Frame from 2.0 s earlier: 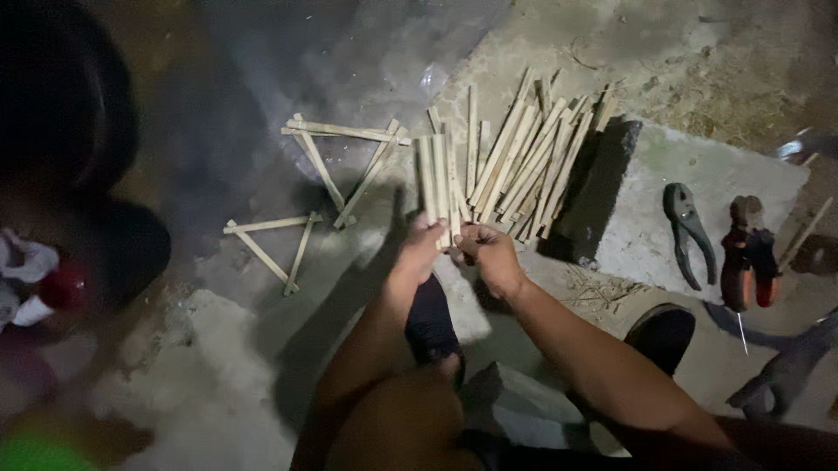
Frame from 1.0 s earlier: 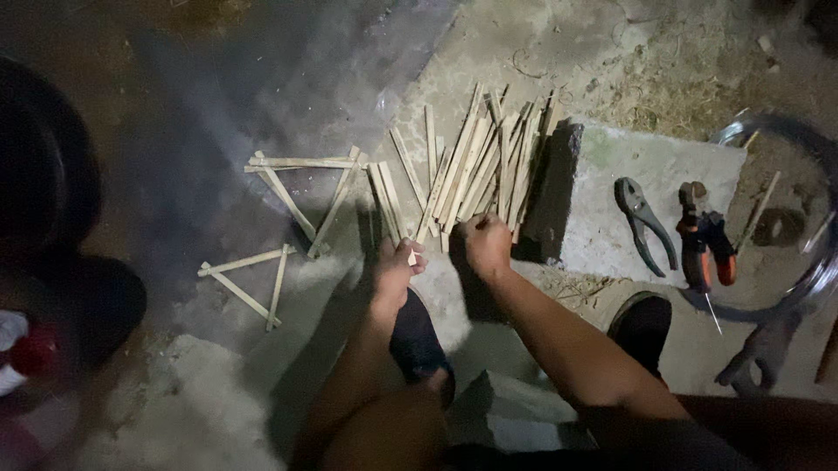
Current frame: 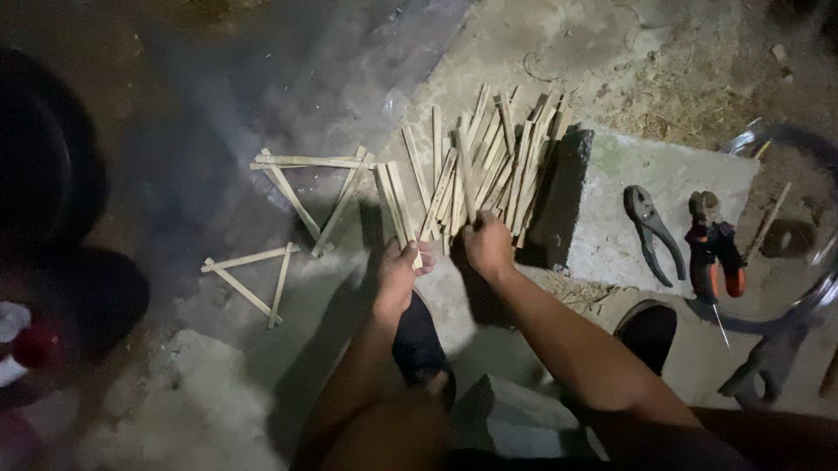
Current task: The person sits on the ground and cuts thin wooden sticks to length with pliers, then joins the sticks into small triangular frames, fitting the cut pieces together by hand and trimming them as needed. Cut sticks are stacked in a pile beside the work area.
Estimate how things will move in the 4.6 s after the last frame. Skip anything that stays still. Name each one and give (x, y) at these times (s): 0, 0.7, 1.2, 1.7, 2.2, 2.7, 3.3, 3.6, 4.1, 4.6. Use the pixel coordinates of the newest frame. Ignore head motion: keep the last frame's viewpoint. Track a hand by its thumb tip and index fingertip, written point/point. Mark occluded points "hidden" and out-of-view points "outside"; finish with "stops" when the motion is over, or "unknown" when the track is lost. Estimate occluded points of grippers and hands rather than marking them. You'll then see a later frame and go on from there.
wooden stick: (390, 207) (425, 206) (442, 195) (539, 156) (534, 172) (496, 241) (474, 290) hidden hidden hidden
wooden stick: (405, 212) (433, 208) (448, 203) (586, 199) (621, 244) stops
wooden stick: (466, 177) (454, 200) (460, 199) (576, 163) (582, 134) (628, 199) (518, 248) (518, 263) (517, 272) (512, 291)
left hand: (415, 234)/(423, 230) (445, 233)/(454, 225) (453, 231)/(461, 231) (533, 205)/(525, 202) (534, 211)/(531, 167) (510, 242)/(498, 197) (507, 254)/(507, 232) (508, 252)/(504, 244) (513, 254)/(507, 258) (502, 260)/(495, 257)
right hand: (461, 219)/(473, 207) (456, 250)/(448, 247) (451, 247)/(448, 243) (552, 227)/(552, 230) (568, 217)/(565, 209) (623, 307)/(617, 261) (547, 316)/(531, 305) (544, 323)/(529, 316) (545, 328)/(529, 323) (537, 342)/(519, 336)

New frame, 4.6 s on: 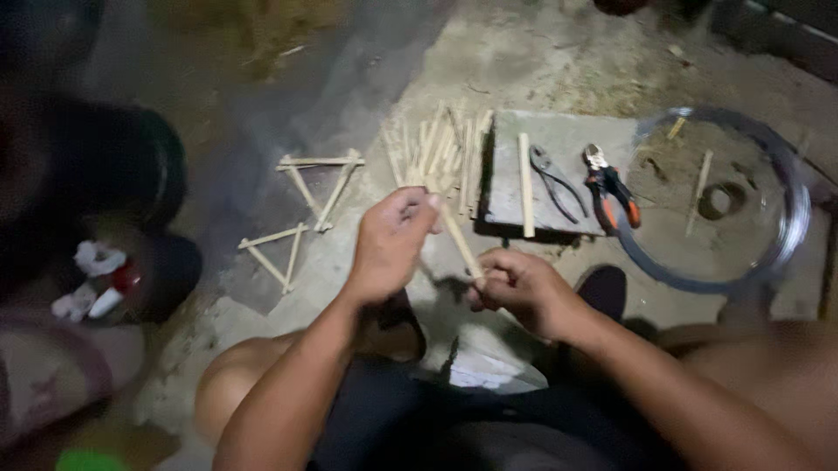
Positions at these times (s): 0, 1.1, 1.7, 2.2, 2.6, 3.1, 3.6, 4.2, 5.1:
wooden stick: (460, 241) (422, 235) (432, 238) (449, 258) (460, 270) (480, 276) (488, 278) (487, 287) (488, 296)
short piece of thin wire: hidden hidden hidden hidden hidden (512, 225) (508, 225) (499, 237) (503, 246)
left hand: (434, 200)/(437, 206) (395, 192)/(397, 208) (410, 197)/(411, 202) (431, 216)/(432, 215) (448, 229)/(447, 225) (479, 230)/(474, 234) (492, 229)/(485, 235) (490, 239)/(482, 253) (493, 247)/(491, 248)
right hand: (484, 284)/(472, 282) (612, 272)/(605, 252) (650, 263)/(642, 252) outside unknown

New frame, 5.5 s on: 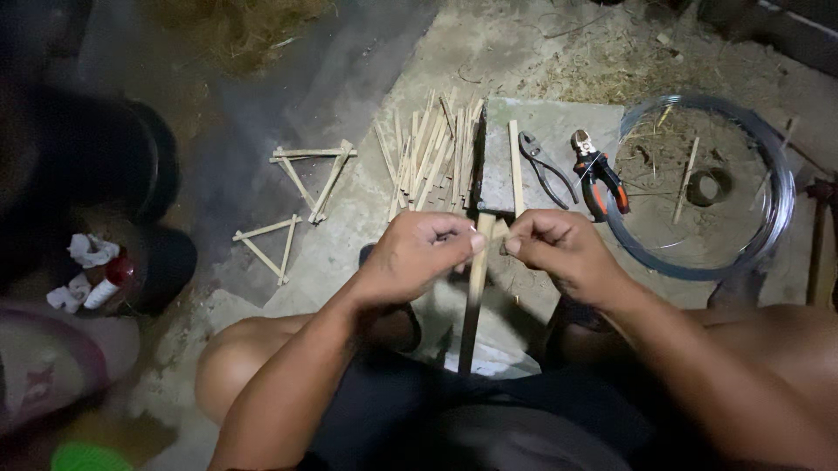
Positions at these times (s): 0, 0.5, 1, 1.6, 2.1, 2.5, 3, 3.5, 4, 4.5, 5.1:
wooden stick: hidden (429, 272) (421, 249) hidden hidden hidden hidden (422, 260) hidden hidden hidden
wooden stick: (475, 290) (467, 303) (462, 278) (469, 281) (476, 300) (475, 313) (463, 322) (439, 311) (473, 288) (472, 271) (466, 276)
short piece of thin wire: (495, 237) (490, 249) (487, 230) (492, 229) (500, 235) (502, 249) (493, 260) (482, 236) (482, 230) (473, 217) (479, 204)
left hand: (480, 242)/(479, 256) (489, 275)/(476, 280) (484, 238)/(478, 242) (486, 231)/(488, 233) (485, 233)/(494, 247) (485, 242)/(495, 258) (491, 278)/(482, 291) (481, 242)/(479, 242) (480, 229)/(478, 245) (471, 222)/(473, 215) (476, 216)/(473, 213)
right hand: (513, 248)/(513, 253) (496, 236)/(495, 228) (516, 241)/(500, 231) (530, 244)/(511, 235) (528, 258)/(516, 247) (519, 264)/(510, 263) (497, 251)/(494, 248) (500, 241)/(495, 228) (499, 241)/(494, 234) (485, 236)/(483, 222) (484, 208)/(496, 211)

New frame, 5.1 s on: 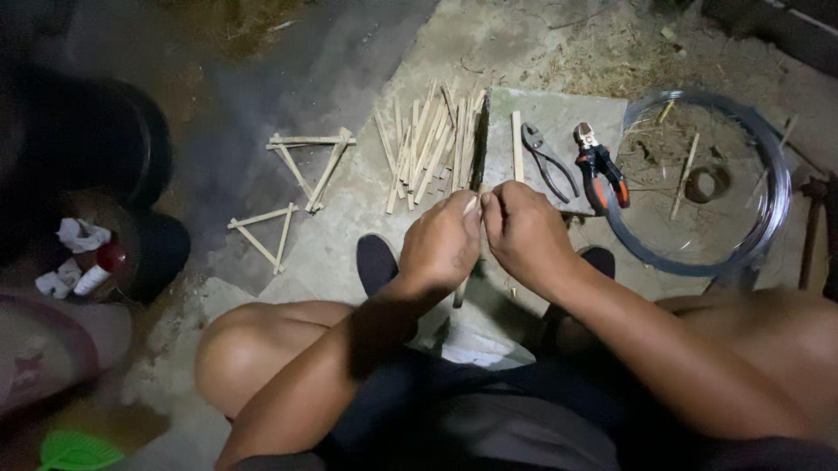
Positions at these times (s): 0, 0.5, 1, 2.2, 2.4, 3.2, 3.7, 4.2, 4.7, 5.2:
wooden stick: hidden (431, 236) (424, 229) hidden hidden hidden hidden (409, 206) stops
wooden stick: (465, 268) hidden hidden (473, 249) (476, 252) (455, 210) (442, 153) (459, 159) (466, 158) (467, 158)
orange and black wire cutters: (597, 164) (597, 164) (597, 164) (597, 164) (597, 164) (593, 164) (504, 243) (503, 210) stops
short piece of thin wire: (479, 196) (490, 194) (484, 188) (484, 193) (487, 190) (491, 171) (482, 167) (474, 163) (485, 165) (488, 166)
left hand: (476, 208)/(473, 205) (480, 204)/(478, 183) (471, 198)/(467, 188) (472, 203)/(467, 208) (475, 203)/(472, 209) (460, 181)/(454, 161) (444, 161)/(436, 155) (454, 171)/(448, 167) (457, 172)/(450, 175) (459, 175)/(451, 177)
right hand: (485, 200)/(496, 203) (500, 189)/(496, 204) (494, 201)/(496, 191) (563, 194)/(563, 177) (561, 185)/(567, 170) (581, 191)/(619, 162) (508, 266)/(499, 256) (510, 241)/(508, 185) (506, 239)/(502, 179) (507, 237)/(504, 190)

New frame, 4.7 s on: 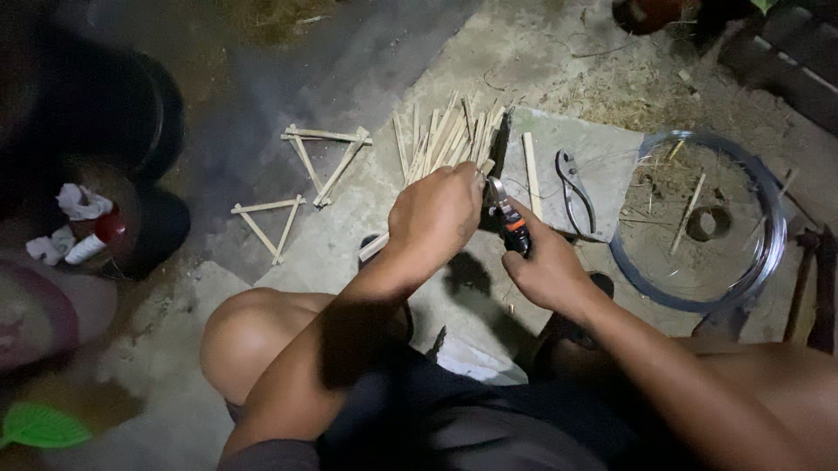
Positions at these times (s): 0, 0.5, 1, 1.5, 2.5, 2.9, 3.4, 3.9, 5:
wooden stick: (482, 171) (483, 172) (484, 172) (483, 173) (453, 224) (464, 230) (476, 234) (481, 218) (487, 218)
orange and black wire cutters: (511, 222) (512, 222) (514, 221) (514, 220) (629, 194) (616, 186) stops
gray metal pliers: (574, 190) (574, 190) (574, 190) (574, 190) (574, 190) (574, 190) (577, 184) (533, 200) hidden
left hand: (473, 184)/(464, 186) (474, 187)/(465, 188) (475, 187)/(466, 188) (475, 187)/(466, 189) (467, 188)/(466, 179) (478, 198)/(473, 192) (484, 194)/(478, 177) (483, 183)/(475, 163) (466, 163)/(470, 165)
right hand: (510, 256)/(513, 196) (512, 253)/(513, 207) (511, 254)/(512, 207) (512, 252)/(508, 216) (604, 197)/(616, 203) (582, 205)/(613, 183) (545, 224)/(576, 212) (531, 210)/(553, 205) (637, 158)/(646, 153)

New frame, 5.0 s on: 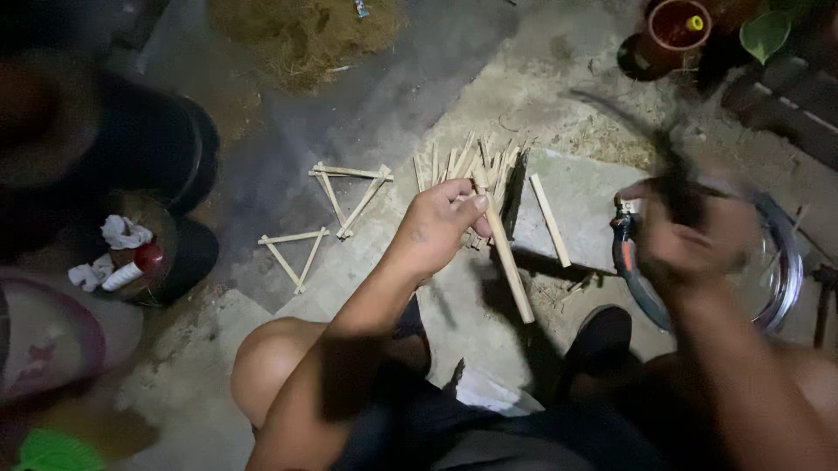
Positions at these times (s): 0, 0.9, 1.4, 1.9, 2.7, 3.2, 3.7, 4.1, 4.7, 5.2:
wooden stick: (505, 251) (499, 245) (480, 250) (489, 219) (494, 213) (509, 207) (493, 205) (494, 212) (490, 210) (505, 208)
gray metal pliers: (670, 164) (614, 238) (555, 236) (544, 230) (541, 233) (557, 250) (552, 262) (544, 236) (535, 237) (554, 255)
left hand: (485, 200)/(488, 202) (495, 215)/(496, 204) (487, 221)/(486, 200) (493, 221)/(486, 215) (493, 225)/(482, 208) (500, 224)/(500, 193) (492, 215)/(487, 200) (492, 219)/(483, 214) (486, 224)/(478, 219) (494, 227)/(493, 202)
right hand: (650, 196)/(658, 192) (586, 233)/(564, 222) (554, 277)/(554, 214) (550, 270)/(545, 211) (555, 265)/(556, 252) (534, 276)/(532, 294) (534, 280)/(521, 277) (558, 278)/(554, 213) (548, 273)/(543, 242) (537, 269)/(528, 283)

